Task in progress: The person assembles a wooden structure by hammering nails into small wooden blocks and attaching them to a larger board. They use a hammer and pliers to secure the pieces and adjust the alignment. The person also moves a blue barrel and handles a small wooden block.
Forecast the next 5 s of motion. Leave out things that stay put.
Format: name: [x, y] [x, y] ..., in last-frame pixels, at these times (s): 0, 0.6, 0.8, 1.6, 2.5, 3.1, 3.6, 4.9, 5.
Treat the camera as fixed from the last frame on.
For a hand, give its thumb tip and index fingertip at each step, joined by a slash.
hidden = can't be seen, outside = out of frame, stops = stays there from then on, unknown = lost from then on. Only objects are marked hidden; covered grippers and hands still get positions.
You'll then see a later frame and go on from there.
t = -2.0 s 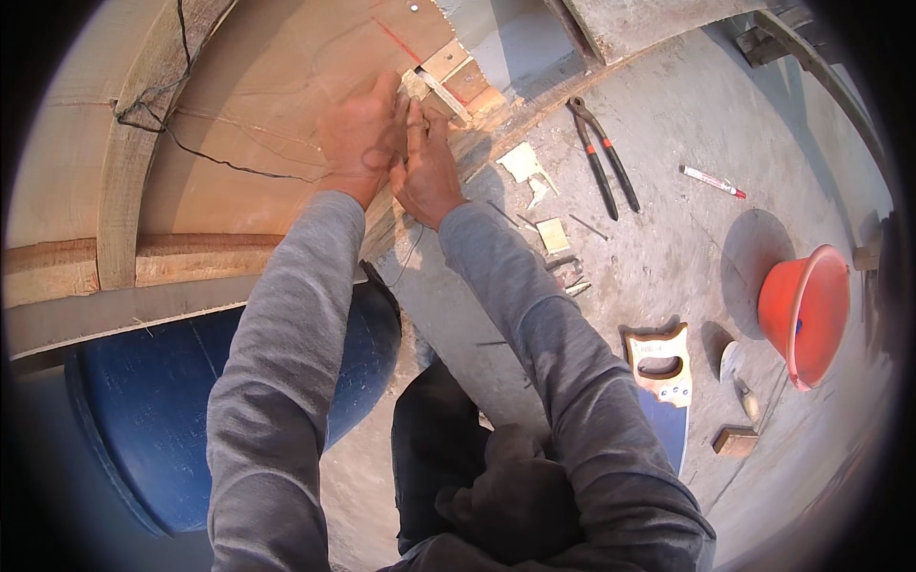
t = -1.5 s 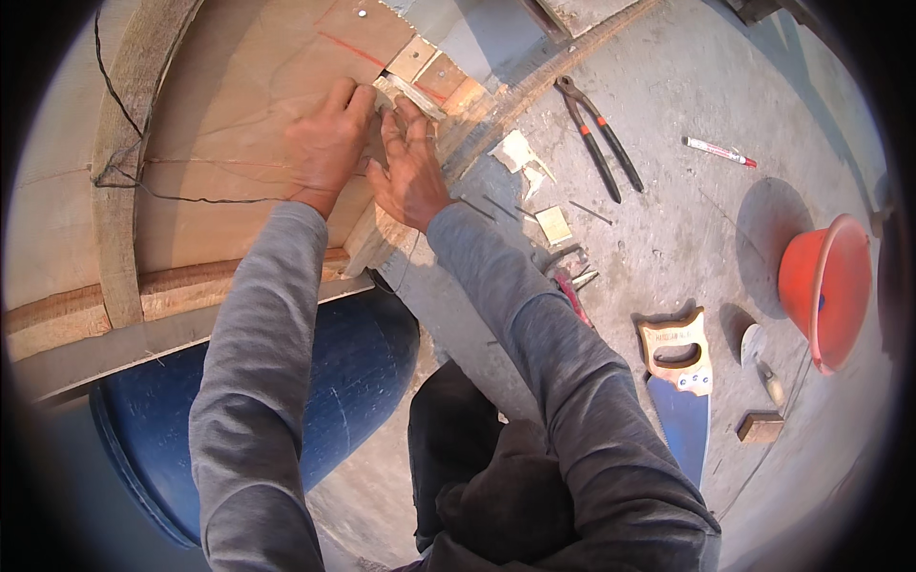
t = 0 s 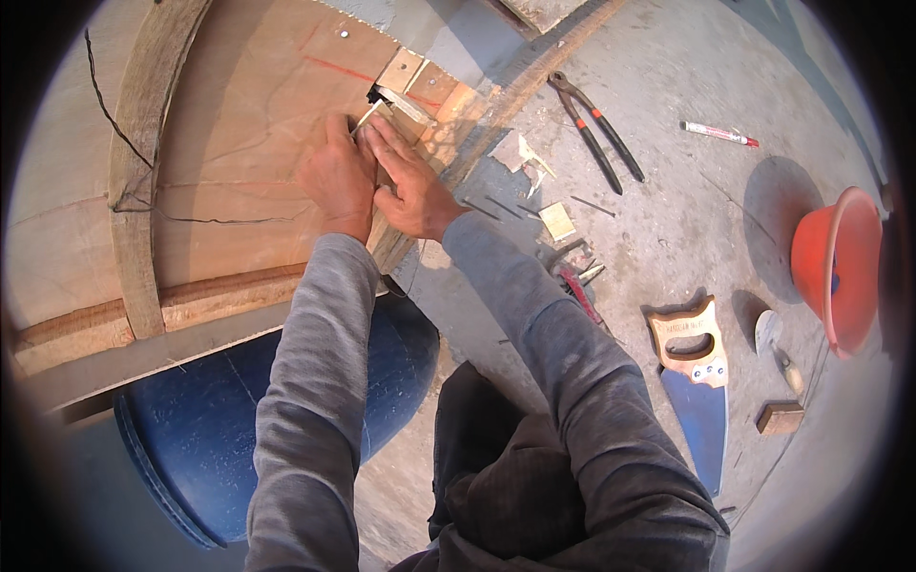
small plywood block: [375, 120] [377, 108] [374, 108] [360, 117] [364, 112] [372, 109] [375, 105] [338, 109] [369, 96]
long steel nail: hidden hidden hidden hidden [535, 284] [472, 194] [402, 139] [548, 239] [548, 239]
left hand: [362, 128]/[350, 129] [361, 133]/[360, 123] [358, 130]/[356, 121] [364, 127]/[379, 142] [372, 120]/[372, 122] [377, 121]/[385, 125] [370, 122]/[381, 120] [346, 123]/[358, 115] [374, 116]/[382, 107]
right hand: [383, 188]/[371, 129] [387, 180]/[371, 127] [382, 182]/[368, 131] [516, 298]/[507, 278] [546, 316]/[541, 310] [487, 215]/[491, 208] [422, 163]/[432, 162] [741, 450]/[744, 449] [741, 448]/[746, 443]

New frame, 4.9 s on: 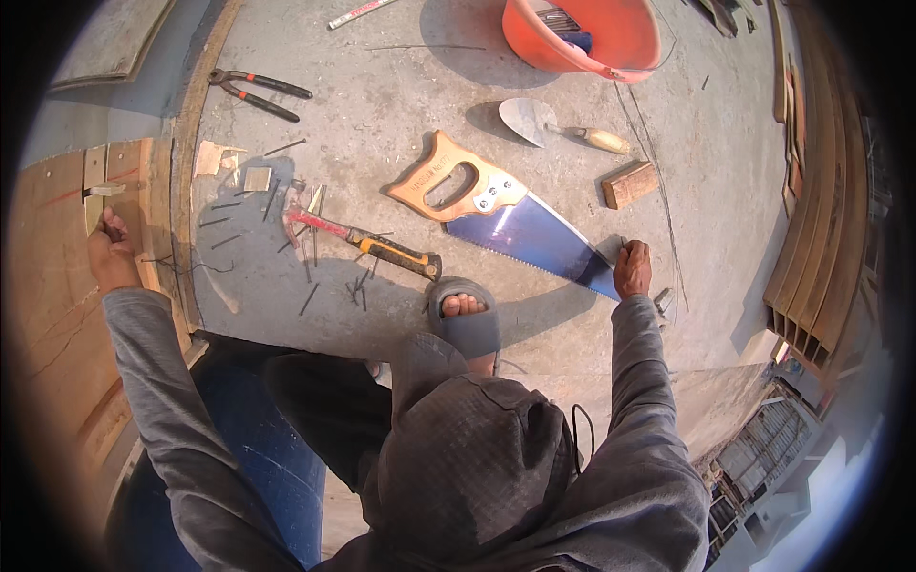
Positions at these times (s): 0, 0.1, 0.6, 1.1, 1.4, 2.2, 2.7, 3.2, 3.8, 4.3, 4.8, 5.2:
small plywood block: [94, 212] [103, 186] [101, 196] [104, 193] [104, 193] [107, 188] stops
red-handled claw hammer: [351, 236] [351, 236] [351, 236] [351, 236] [351, 236] [207, 233] [156, 242] [149, 245] [150, 244] [139, 241] [162, 242] [177, 240]
short steel nail: hidden hidden [103, 218] [96, 209] [106, 200] [117, 191] stops
left hand: [104, 219]/[110, 206] [114, 198]/[117, 186] [119, 202]/[125, 192] [121, 196]/[126, 193] [117, 190]/[123, 184] stops
right hand: [624, 250]/[627, 248] [618, 247]/[619, 239] [134, 200]/[137, 196] [121, 196]/[119, 190] [122, 197]/[125, 176] [207, 282]/[217, 262] [156, 279]/[164, 255] [155, 279]/[163, 260] [153, 278]/[162, 264] [148, 275]/[155, 264] [158, 277]/[164, 267] [155, 272]/[161, 259]

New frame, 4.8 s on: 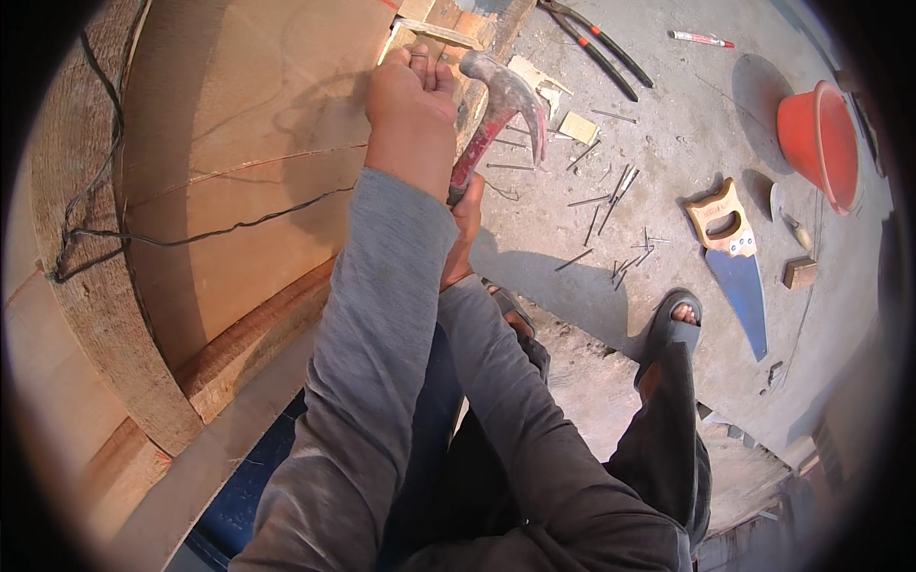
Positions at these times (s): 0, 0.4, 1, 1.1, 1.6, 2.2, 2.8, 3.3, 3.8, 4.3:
red-handled claw hammer: [474, 150] [508, 160] [457, 139] [492, 154] [499, 180] [430, 140] [449, 126] [561, 237] [636, 238] [636, 238]
left hand: [399, 54]/[407, 54] [397, 61]/[406, 60] [396, 59]/[409, 56] [398, 61]/[415, 60] [374, 66]/[419, 75] [363, 48]/[413, 89] [405, 119]/[417, 128] [471, 304]/[444, 283] [474, 391]/[444, 355] [538, 425]/[508, 378]
right hand: [446, 187]/[453, 178] [448, 179]/[457, 168] [437, 180]/[448, 178] [446, 185]/[457, 183] [430, 173]/[445, 167] [416, 183]/[426, 177] [419, 170]/[430, 166] [537, 253]/[542, 256] [703, 253]/[708, 225] [613, 493]/[619, 483]

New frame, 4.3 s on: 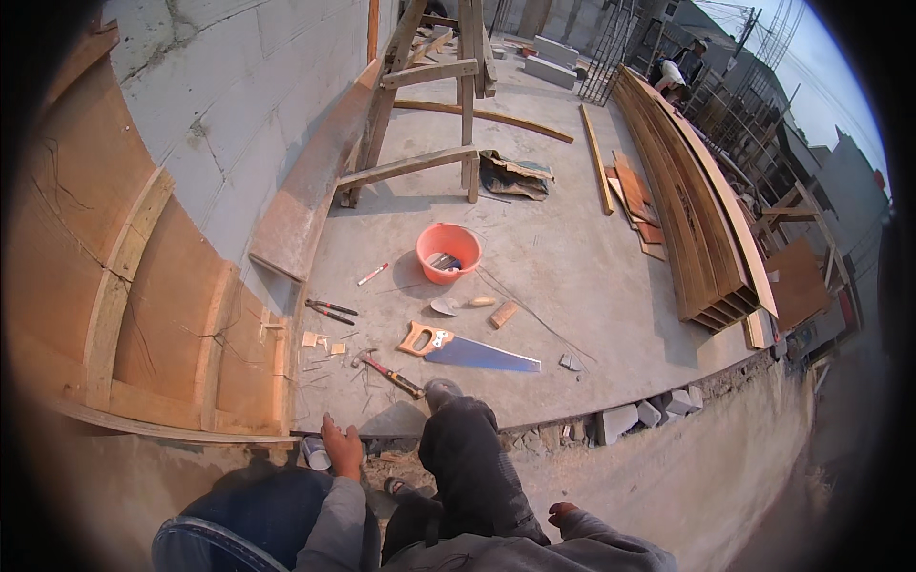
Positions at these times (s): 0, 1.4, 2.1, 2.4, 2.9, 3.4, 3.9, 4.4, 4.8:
left hand: [355, 429]/[331, 414] outside outside outside outside outside outside outside outside
right hand: [548, 518]/[548, 512] [579, 495]/[577, 486] [579, 496]/[578, 486] [582, 513]/[581, 504] [571, 501]/[568, 492] [571, 499]/[568, 490] [566, 505]/[564, 496] [567, 511]/[565, 502] [556, 503]/[554, 493]

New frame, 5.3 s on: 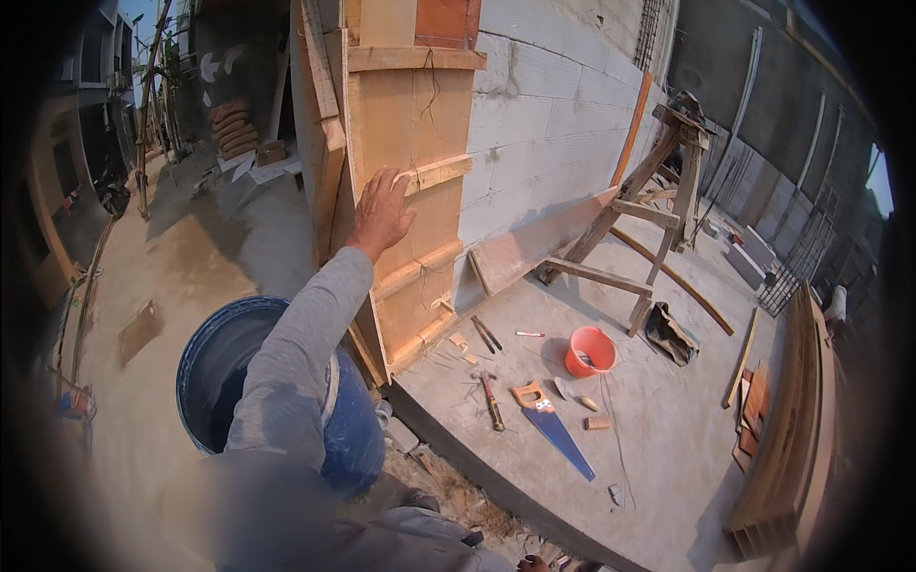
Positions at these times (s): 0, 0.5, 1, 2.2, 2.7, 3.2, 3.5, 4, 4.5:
left hand: [407, 213]/[402, 179] [416, 176]/[415, 163] [422, 187]/[417, 165] [446, 503]/[446, 486] [489, 506]/[484, 496] [556, 543]/[557, 534] [576, 526]/[573, 519] [593, 538]/[588, 530] outside
right hand: [520, 548]/[526, 544] [500, 558]/[506, 558] [507, 539]/[512, 537] outside outside outside outside outside outside

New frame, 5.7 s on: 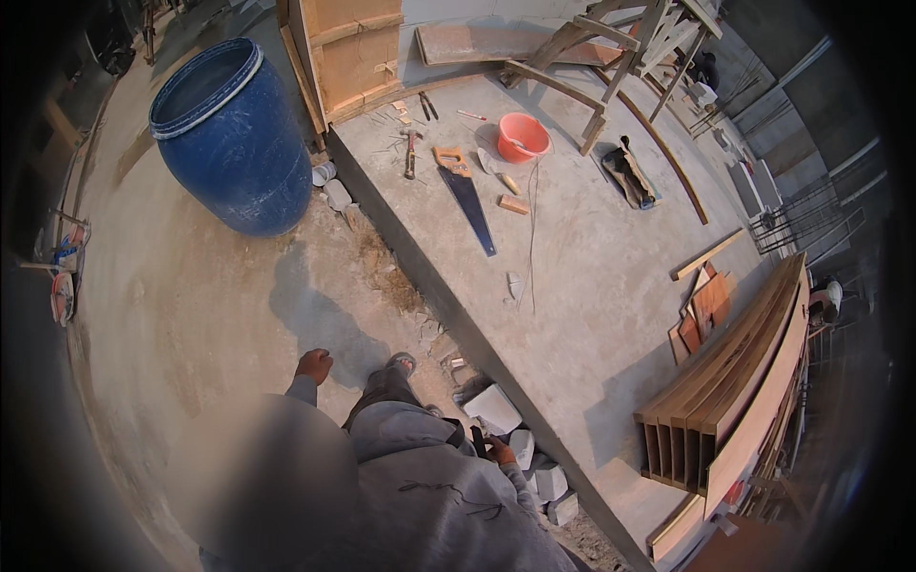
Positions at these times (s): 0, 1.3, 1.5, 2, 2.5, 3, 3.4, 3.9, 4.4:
left hand: [333, 361]/[329, 355] [272, 473]/[268, 470] [256, 458]/[253, 457] [241, 430]/[242, 430] [203, 398]/[205, 398] [195, 394]/[198, 396] [138, 350]/[139, 349] [145, 333]/[148, 334] [116, 245]/[120, 249]
right hand: [478, 451]/[483, 439] [393, 423]/[398, 412] [380, 415]/[386, 406] [347, 380]/[348, 370] [270, 272]/[273, 265] [284, 302]/[288, 295] [197, 268]/[202, 262] [205, 247]/[212, 244] [166, 143]/[175, 140]

